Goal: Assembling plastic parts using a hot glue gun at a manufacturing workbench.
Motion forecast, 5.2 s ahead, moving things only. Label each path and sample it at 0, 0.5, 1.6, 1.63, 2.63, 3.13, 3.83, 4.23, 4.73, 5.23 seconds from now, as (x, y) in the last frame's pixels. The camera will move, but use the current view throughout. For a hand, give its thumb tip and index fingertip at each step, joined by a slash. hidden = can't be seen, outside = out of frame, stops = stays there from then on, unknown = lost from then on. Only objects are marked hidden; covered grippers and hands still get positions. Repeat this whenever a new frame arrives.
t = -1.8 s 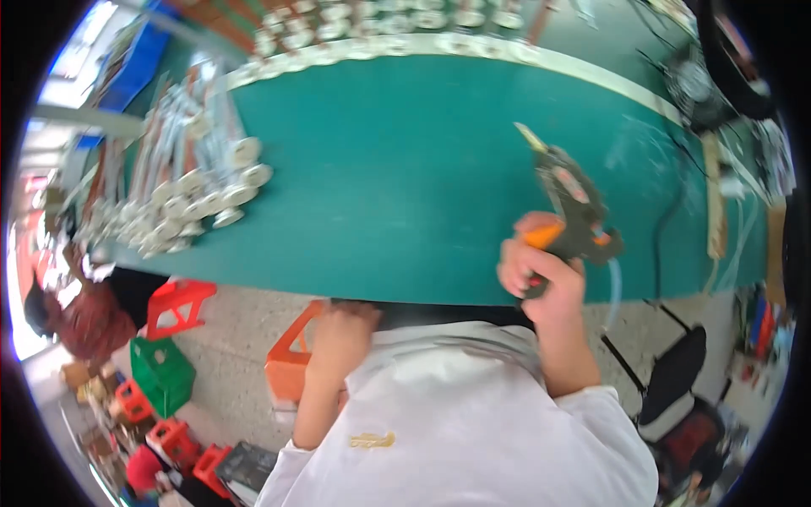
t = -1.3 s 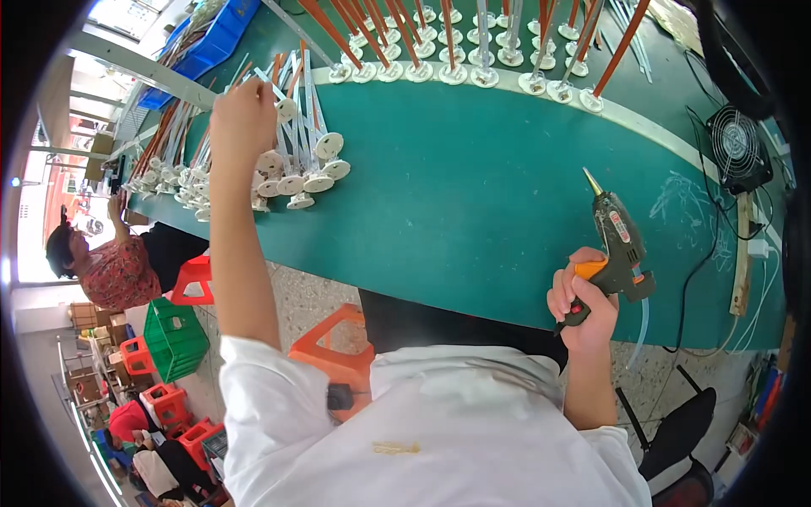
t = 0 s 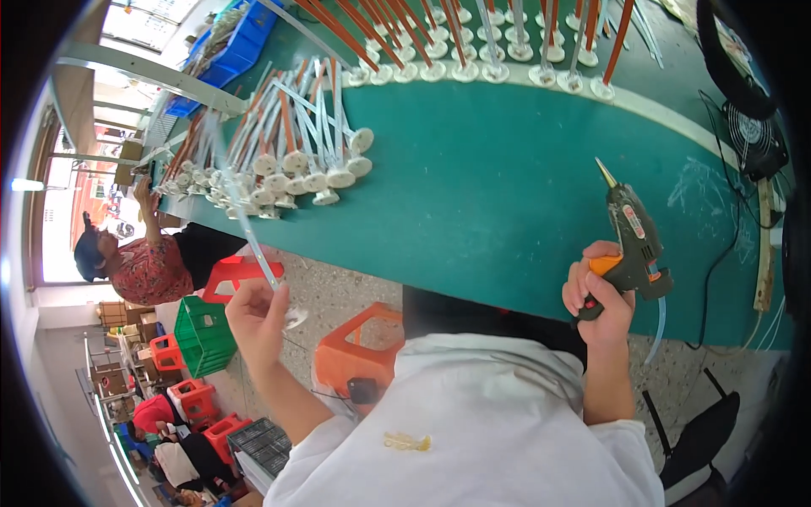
dark green hot glue gun: (634, 238) (480, 354) (461, 341) (461, 341) (462, 340) (463, 337) (461, 332) (460, 335) (462, 334) (464, 328)
LED strip with round white base: (251, 234) (305, 253) (311, 285) (308, 284) (306, 282) (319, 269) (312, 270) (311, 275) (311, 282) (304, 283)
left hand: (283, 285)/(275, 290) (397, 251)/(392, 240) (414, 271)/(415, 261) (414, 271)/(416, 261) (411, 274)/(411, 260) (410, 266)/(421, 255) (410, 265)/(418, 252) unknown
right hand: (589, 275)/(585, 248) (471, 378)/(483, 348) (468, 362)/(472, 334) (468, 361)/(472, 334) (477, 361)/(484, 344) (474, 358)/(482, 337) (468, 359)/(482, 346) (469, 361)/(485, 350) (468, 355)/(482, 343) (467, 350)/(479, 338)

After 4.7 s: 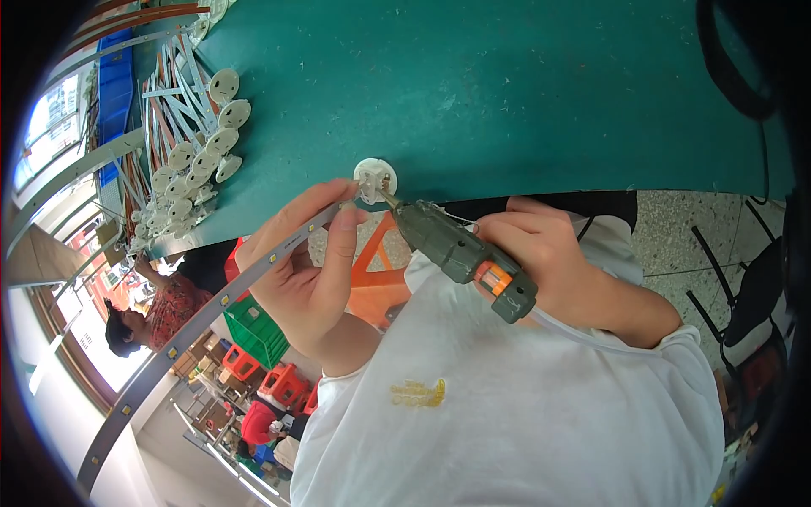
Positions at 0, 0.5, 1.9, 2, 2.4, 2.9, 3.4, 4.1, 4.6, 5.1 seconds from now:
LED strip with round white base: (222, 300) (218, 304) (219, 302) (221, 304) (221, 308) (224, 315) stops
left hand: (338, 207)/(332, 181) (335, 213)/(327, 185) (337, 199)/(328, 195) (338, 199)/(329, 195) (343, 198)/(333, 199) (343, 199)/(335, 199) (345, 201)/(336, 200) (346, 200)/(337, 202) (346, 200)/(338, 200) (345, 202)/(331, 198)

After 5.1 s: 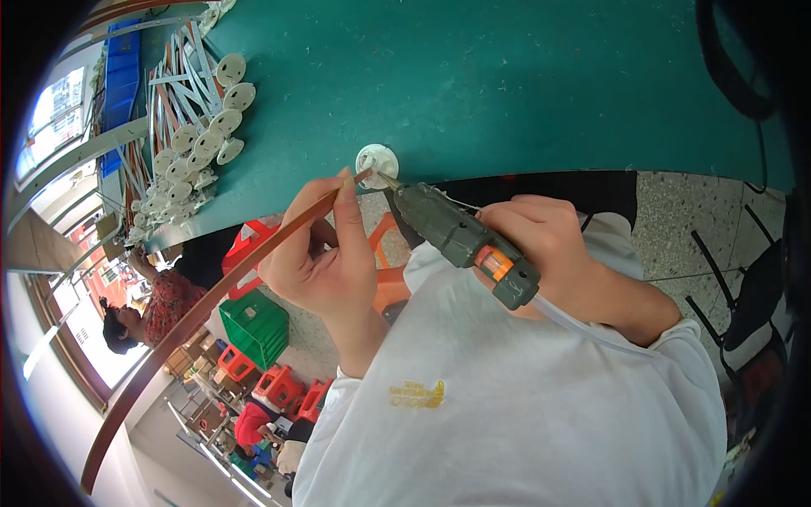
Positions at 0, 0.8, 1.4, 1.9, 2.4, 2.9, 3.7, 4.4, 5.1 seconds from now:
dark green hot glue gun: (457, 233) (676, 92) (713, 60) (709, 56) (710, 54) (709, 54) (699, 48) (694, 45) (684, 39)
LED strip with round white base: (218, 292) (182, 199) (123, 36) (118, 50) (121, 55) (122, 49) (122, 53) (118, 61) (116, 78)
left hand: (344, 180)/(331, 175) (264, 126)/(255, 124) (202, 23)/(196, 29) (199, 31)/(195, 37) (200, 37)/(195, 40) (200, 37)/(194, 41) (205, 38)/(200, 40) (204, 39)/(199, 44) (220, 64)/(211, 81)
right hand: (488, 262)/(486, 237) (653, 150)/(646, 105) (698, 79)/(687, 42) (693, 77)/(681, 44) (690, 73)/(681, 36) (691, 76)/(680, 36) (683, 75)/(674, 42) (676, 73)/(666, 45) (666, 68)/(657, 42)

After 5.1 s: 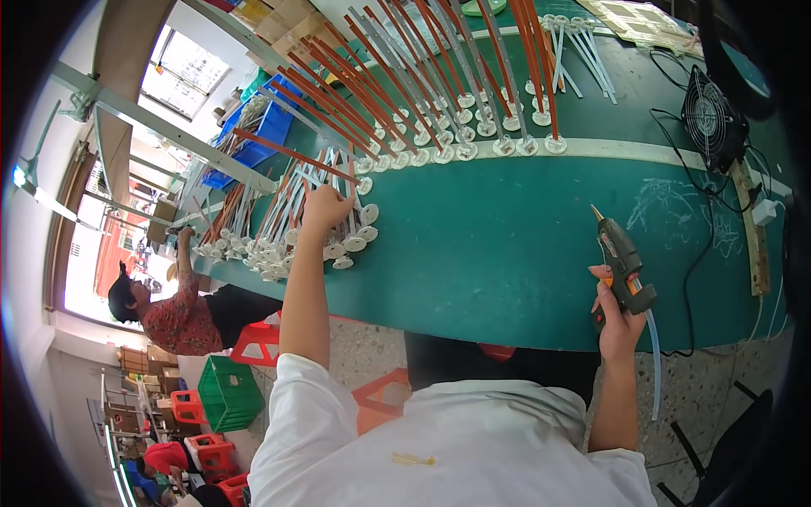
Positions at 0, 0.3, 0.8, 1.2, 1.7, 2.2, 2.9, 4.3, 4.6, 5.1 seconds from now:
dark green hot glue gun: (621, 264) (620, 264) (618, 266) (617, 267) (590, 303) (472, 369) (459, 359) (454, 364) stops
LED strip with round white base: hidden hidden hidden hidden (270, 283) (317, 290) (320, 293) (315, 313) (313, 318) (311, 322)
left hand: (353, 198)/(340, 203) (351, 189)/(333, 192) (350, 203)/(338, 207) (323, 203)/(316, 212) (311, 282)/(314, 286) (395, 298)/(391, 291) (408, 305)/(401, 295) stops
right hand: (604, 286)/(600, 270) (603, 287)/(600, 271) (601, 290)/(599, 271) (600, 291)/(599, 272) (570, 331)/(571, 310) (473, 387)/(474, 364) (461, 381)/(464, 361) (463, 382)/(466, 366) stops

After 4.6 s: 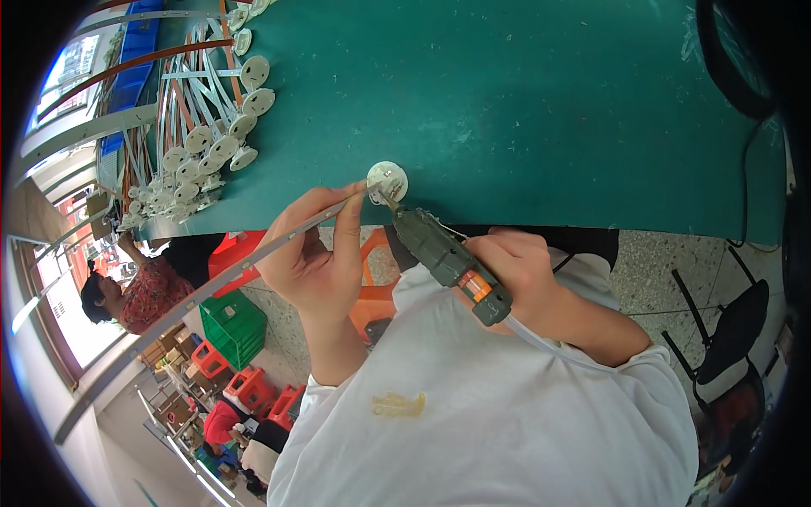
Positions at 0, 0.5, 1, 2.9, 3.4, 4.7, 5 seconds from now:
LED strip with round white base: (215, 284) (217, 290) (217, 289) (198, 224) (203, 232) stops
left hand: (351, 199)/(333, 190) (351, 198)/(332, 189) (351, 199)/(333, 188) (356, 174)/(345, 161) (358, 173)/(352, 163) stops

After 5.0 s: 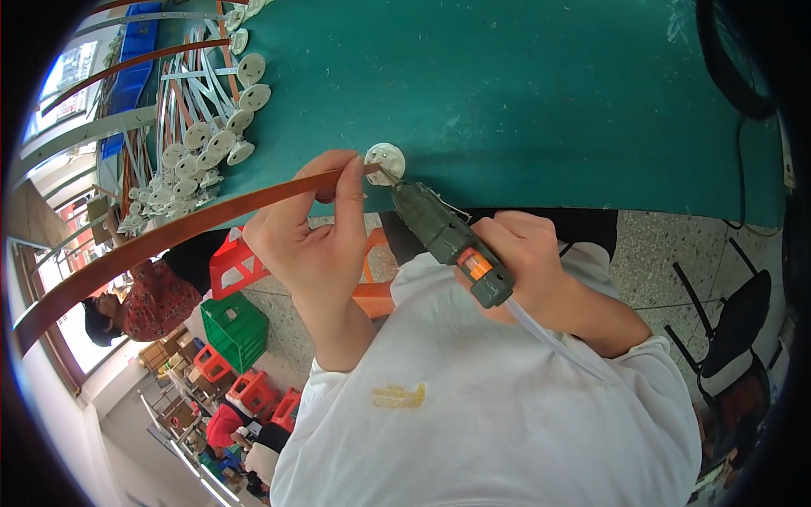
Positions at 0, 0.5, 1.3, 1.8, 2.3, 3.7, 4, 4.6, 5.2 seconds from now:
dark green hot glue gun: (447, 236) (449, 235) (446, 248) (556, 177) (704, 126) (669, 105) (667, 108) (669, 111) (662, 104)
LED strip with round white base: (200, 221) (196, 223) (201, 195) (216, 173) (122, 176) (162, 21) stops
left hand: (349, 162)/(343, 155) (348, 161)/(341, 152) (326, 157)/(314, 147) (286, 144)/(285, 139) (188, 110)/(186, 106) (199, 73)/(190, 87) (233, 75)/(217, 85) (223, 103)/(208, 106) (212, 115)/(198, 120)
right hand: (459, 271)/(474, 254) (471, 264)/(478, 251) (478, 273)/(481, 238) (532, 226)/(540, 181) (674, 144)/(674, 105) (648, 139)/(642, 101) (645, 141)/(640, 107) (644, 143)/(639, 108) (639, 142)/(634, 104)

